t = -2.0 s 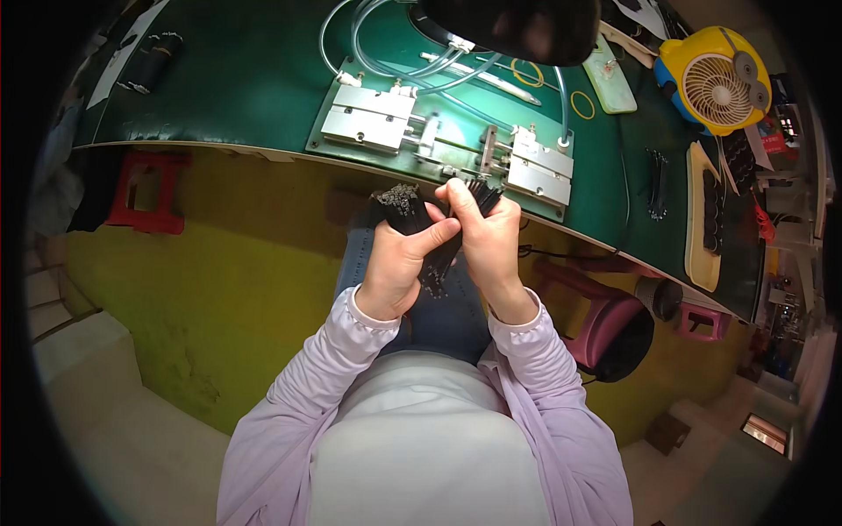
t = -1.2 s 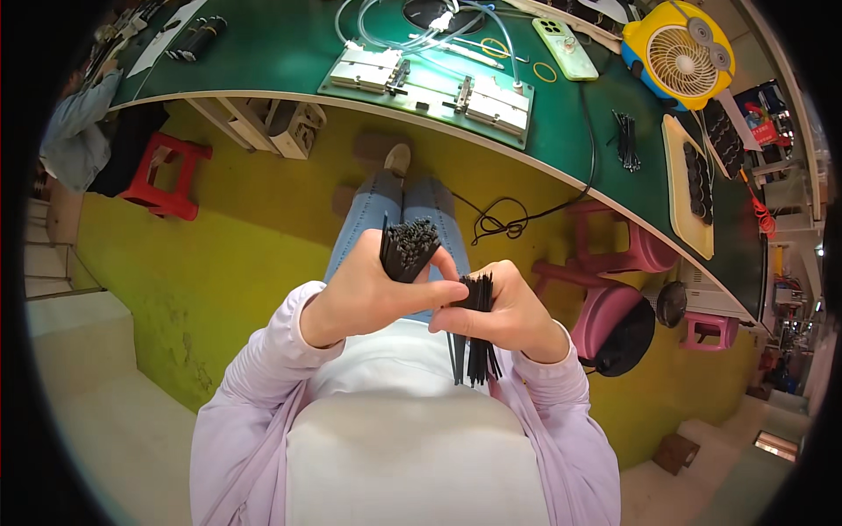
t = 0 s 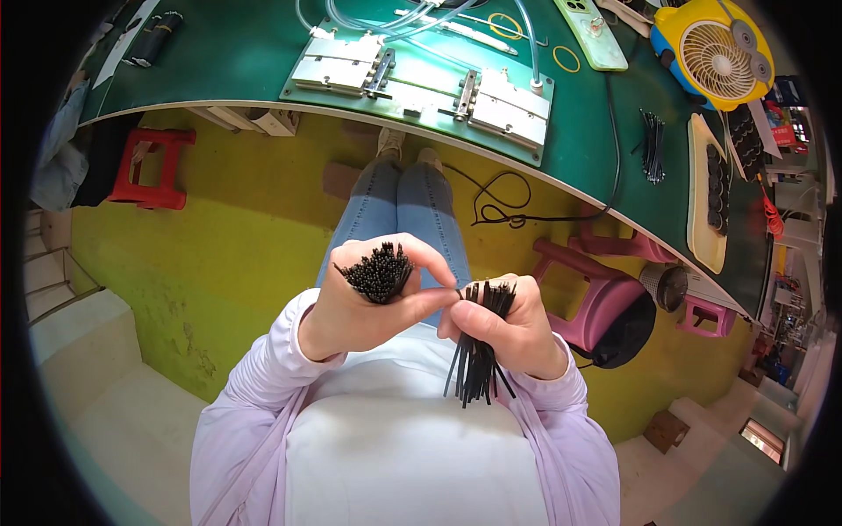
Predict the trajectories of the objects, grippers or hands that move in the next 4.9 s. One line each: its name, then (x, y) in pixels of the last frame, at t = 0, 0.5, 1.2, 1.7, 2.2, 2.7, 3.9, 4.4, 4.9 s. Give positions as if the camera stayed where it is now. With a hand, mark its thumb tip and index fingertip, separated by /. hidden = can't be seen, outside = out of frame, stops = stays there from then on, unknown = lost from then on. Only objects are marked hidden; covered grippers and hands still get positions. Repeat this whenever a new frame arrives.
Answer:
thick bundle of black wires: (379, 275) (379, 283) (397, 260) (395, 264) (378, 285) (381, 292) (408, 289) (396, 320) (391, 201)
left hand: (443, 295)/(439, 284) (444, 304)/(441, 291) (452, 290)/(457, 278) (446, 295)/(446, 287) (443, 295)/(439, 285) (440, 297)/(439, 289) (426, 306)/(420, 306) (407, 322)/(414, 315) (414, 223)/(418, 212)
right hand: (453, 311)/(445, 332) (456, 319)/(446, 342) (448, 330)/(444, 348) (456, 309)/(455, 326) (464, 301)/(458, 329) (462, 304)/(461, 335) (390, 296)/(369, 274) (367, 280)/(368, 257) (408, 179)/(410, 187)

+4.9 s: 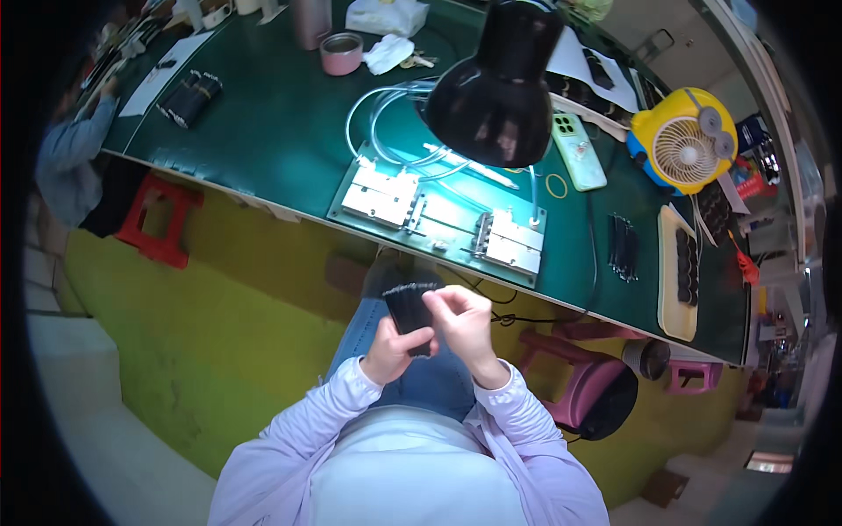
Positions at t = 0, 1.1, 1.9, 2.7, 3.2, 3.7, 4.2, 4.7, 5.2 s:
thick bundle of black wires: (412, 313) (411, 281) stops
left hand: (430, 332)/(432, 322) (433, 294)/(437, 277) (433, 296)/(437, 286) (434, 292)/(438, 281) stops
right hand: (427, 296)/(427, 302) (446, 254)/(432, 262) (440, 260)/(431, 264) (445, 254)/(435, 265) (444, 256)/(433, 261) (448, 251)/(436, 266) stops

